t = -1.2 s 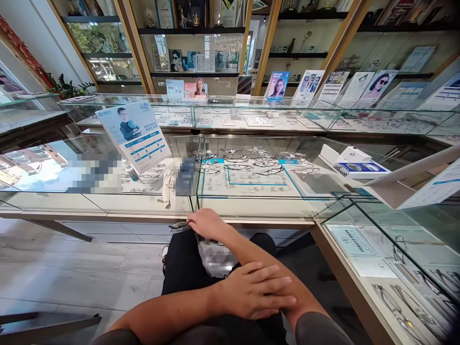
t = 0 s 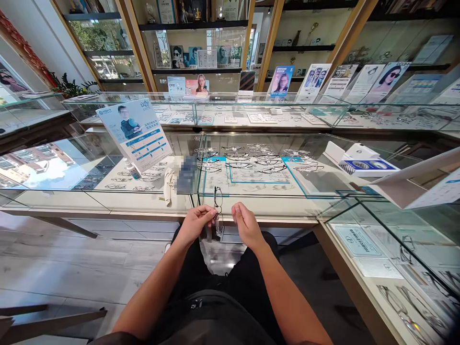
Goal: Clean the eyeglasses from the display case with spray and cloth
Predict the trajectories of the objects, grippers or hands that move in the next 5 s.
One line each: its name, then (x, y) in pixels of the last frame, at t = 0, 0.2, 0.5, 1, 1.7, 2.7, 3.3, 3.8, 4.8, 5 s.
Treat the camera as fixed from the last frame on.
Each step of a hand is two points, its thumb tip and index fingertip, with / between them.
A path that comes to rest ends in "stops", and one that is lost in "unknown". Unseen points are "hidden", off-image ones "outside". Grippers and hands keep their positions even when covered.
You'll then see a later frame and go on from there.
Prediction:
thin black-framed eyeglasses: (218, 211) (220, 211) (220, 211) (219, 214) (227, 215) (226, 214) (242, 206) (240, 209) (213, 199) (214, 199)
small white spray bottle: (134, 171) (134, 171) (134, 171) (134, 171) (134, 171) (134, 171) (134, 171) (132, 169) (192, 188) (198, 191)
left hand: (218, 210)/(216, 216) (220, 210)/(218, 216) (220, 210)/(218, 216) (219, 211)/(217, 217) (200, 203)/(197, 210) (210, 200)/(209, 205) (187, 191)/(188, 190) (142, 170)/(134, 166) (205, 176)/(199, 197) (213, 179)/(203, 197)
right hand: (236, 207)/(232, 216) (232, 204)/(235, 221) (223, 210)/(225, 216) (223, 212)/(223, 217) (231, 214)/(235, 219) (240, 204)/(240, 206) (248, 204)/(248, 206) (245, 208)/(245, 208) (213, 198)/(216, 201) (213, 199)/(215, 203)

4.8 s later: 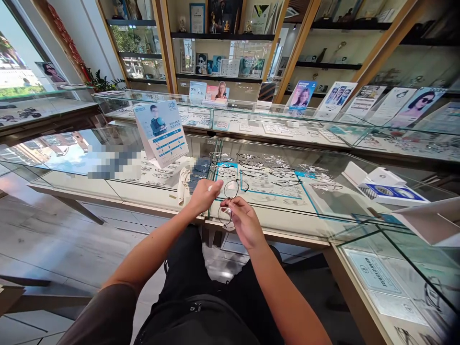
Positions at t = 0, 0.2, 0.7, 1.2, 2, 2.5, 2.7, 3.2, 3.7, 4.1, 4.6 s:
thin black-framed eyeglasses: (229, 203) (229, 203) (237, 198) (243, 202) (240, 202) (242, 204) (242, 204) (241, 204) (241, 203) (239, 199) (238, 203)
small white spray bottle: (212, 190) (218, 193) (223, 206) (168, 165) (159, 169) stops
beige cleaning cloth: (183, 183) (183, 183) (183, 183) (183, 183) (183, 183) (183, 183) (184, 179) (186, 178) (192, 179) (219, 225) (225, 232)
left hand: (223, 180)/(212, 199) (230, 183)/(216, 200) (234, 203)/(216, 212) (172, 166)/(170, 164) (175, 170)/(170, 164) (187, 173)/(184, 172) (183, 168)/(182, 166) (189, 168)/(185, 170) (195, 167)/(193, 169) (225, 192)/(217, 197) (232, 201)/(225, 205)
right hand: (229, 202)/(230, 206) (229, 203)/(230, 207) (238, 199)/(238, 202) (245, 201)/(244, 204) (242, 202)/(242, 204) (245, 203)/(244, 205) (244, 203)/(244, 205) (244, 203)/(243, 206) (245, 202)/(245, 204) (243, 195)/(242, 199) (243, 200)/(243, 203)

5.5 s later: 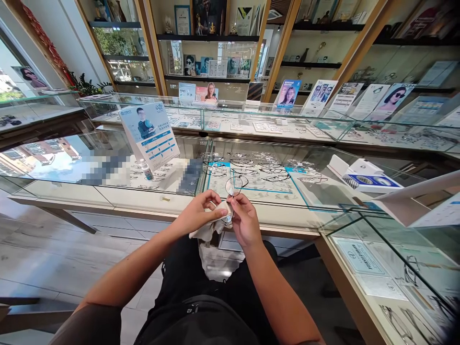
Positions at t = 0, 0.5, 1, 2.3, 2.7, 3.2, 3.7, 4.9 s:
beige cleaning cloth: (214, 221) (219, 211) (217, 223) (225, 226) (223, 225) (222, 228) (224, 222) (220, 227)
left hand: (229, 213)/(220, 205) (231, 212)/(221, 210) (228, 208)/(222, 217) (230, 210)/(233, 219) (235, 222)/(233, 218) (229, 207)/(232, 212) (233, 222)/(232, 218) (230, 207)/(234, 215)

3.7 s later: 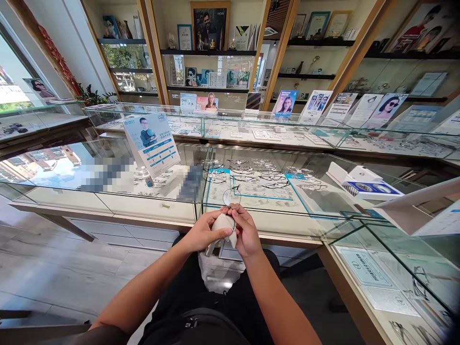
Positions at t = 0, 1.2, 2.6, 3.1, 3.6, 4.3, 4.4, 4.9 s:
thin black-framed eyeglasses: (231, 208) (228, 207) (222, 212) stops
beige cleaning cloth: (224, 230) (221, 236) (206, 221) (210, 215) (211, 215) (211, 220) stops
left hand: (233, 230)/(232, 226) (230, 215)/(234, 223) (222, 201)/(219, 210) (226, 211)/(220, 207) (225, 210)/(221, 205) (219, 199)/(218, 210) (220, 203)/(219, 209) (220, 196)/(217, 207)
right hand: (232, 210)/(231, 212) (230, 208)/(229, 211) (225, 214)/(225, 219) (225, 213)/(225, 219) (223, 213)/(223, 219) stops

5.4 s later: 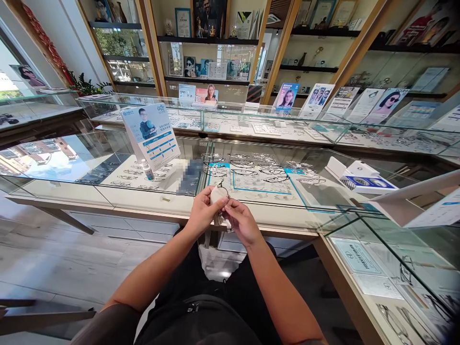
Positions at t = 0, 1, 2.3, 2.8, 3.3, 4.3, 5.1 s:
thin black-framed eyeglasses: (223, 203) (236, 209) (236, 159) (234, 91) (237, 93) stops
beige cleaning cloth: (218, 203) (184, 175) (184, 158) hidden hidden hidden hidden
left hand: (229, 198)/(222, 196) (180, 154)/(182, 157) (230, 163)/(223, 141) (230, 101)/(214, 76) (229, 103)/(220, 80) (228, 106)/(222, 85) (229, 107)/(223, 87)
right hand: (225, 205)/(226, 211) (239, 204)/(239, 208) (267, 151)/(259, 148) (250, 105)/(260, 80) (244, 105)/(255, 87) stops

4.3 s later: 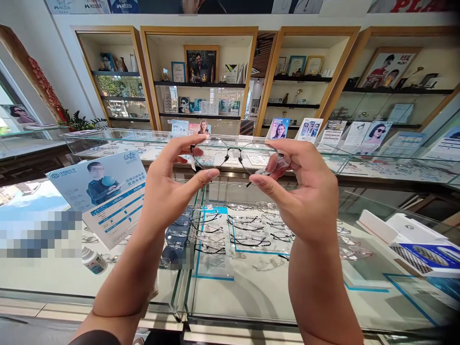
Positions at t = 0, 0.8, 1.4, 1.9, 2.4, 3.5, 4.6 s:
left hand: (220, 173)/(207, 138) (222, 175)/(209, 141) (221, 177)/(204, 144) (228, 185)/(205, 147) (217, 177)/(203, 143) (216, 176)/(202, 142) (219, 165)/(199, 130)
right hand: (250, 177)/(264, 147) (248, 177)/(264, 148) (251, 176)/(258, 150) (249, 180)/(255, 150) (246, 182)/(260, 153) (248, 182)/(263, 151) (248, 172)/(264, 137)

